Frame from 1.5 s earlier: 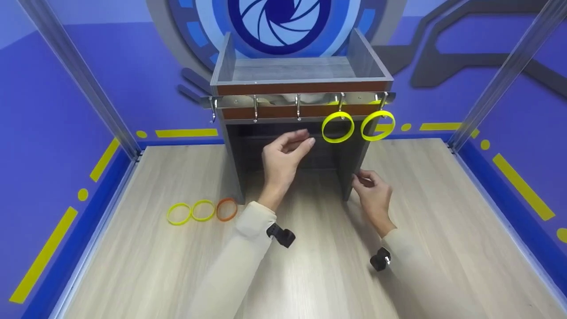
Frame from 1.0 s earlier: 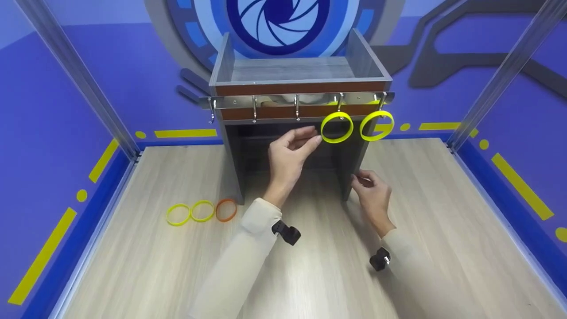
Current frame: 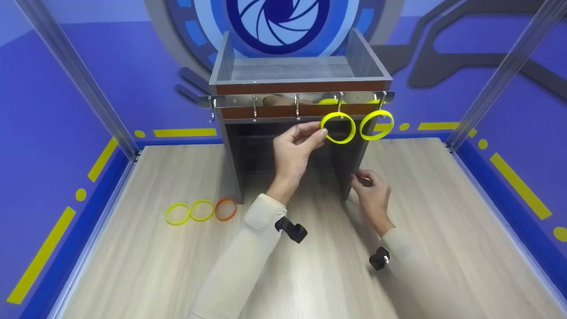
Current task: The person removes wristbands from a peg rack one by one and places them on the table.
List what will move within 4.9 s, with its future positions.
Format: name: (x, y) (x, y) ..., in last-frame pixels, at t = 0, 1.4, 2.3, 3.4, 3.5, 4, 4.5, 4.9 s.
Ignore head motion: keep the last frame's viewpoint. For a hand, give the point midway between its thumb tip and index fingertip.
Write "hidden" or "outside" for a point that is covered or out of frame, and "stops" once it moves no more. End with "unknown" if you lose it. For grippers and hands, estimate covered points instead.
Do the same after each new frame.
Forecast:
yellow wristband: (338, 128) (311, 148) (278, 172) (233, 201) (230, 205) (224, 221) (223, 230) (223, 232)
left hand: (327, 133) (299, 151) (269, 176) (225, 206) (222, 209) (215, 224) (215, 233) (215, 232)

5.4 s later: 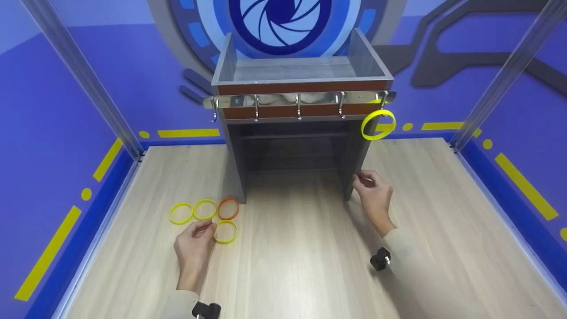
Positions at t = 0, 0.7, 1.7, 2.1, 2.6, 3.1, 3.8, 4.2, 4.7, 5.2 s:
left hand: (217, 226) (240, 200) (287, 163) (303, 154) (325, 145) (343, 138) (361, 135) (364, 133) (368, 134) (367, 126)

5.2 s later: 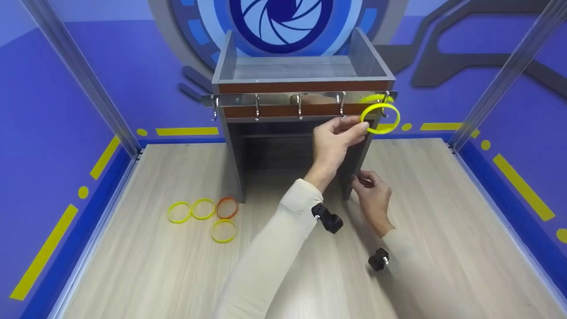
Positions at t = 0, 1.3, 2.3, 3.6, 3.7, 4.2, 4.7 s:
yellow wristband: (380, 119) (359, 140) (301, 166) (213, 210) (210, 213) (200, 224) (193, 230)
left hand: (367, 126) (346, 149) (293, 176) (208, 218) (204, 222) (194, 231) (185, 237)

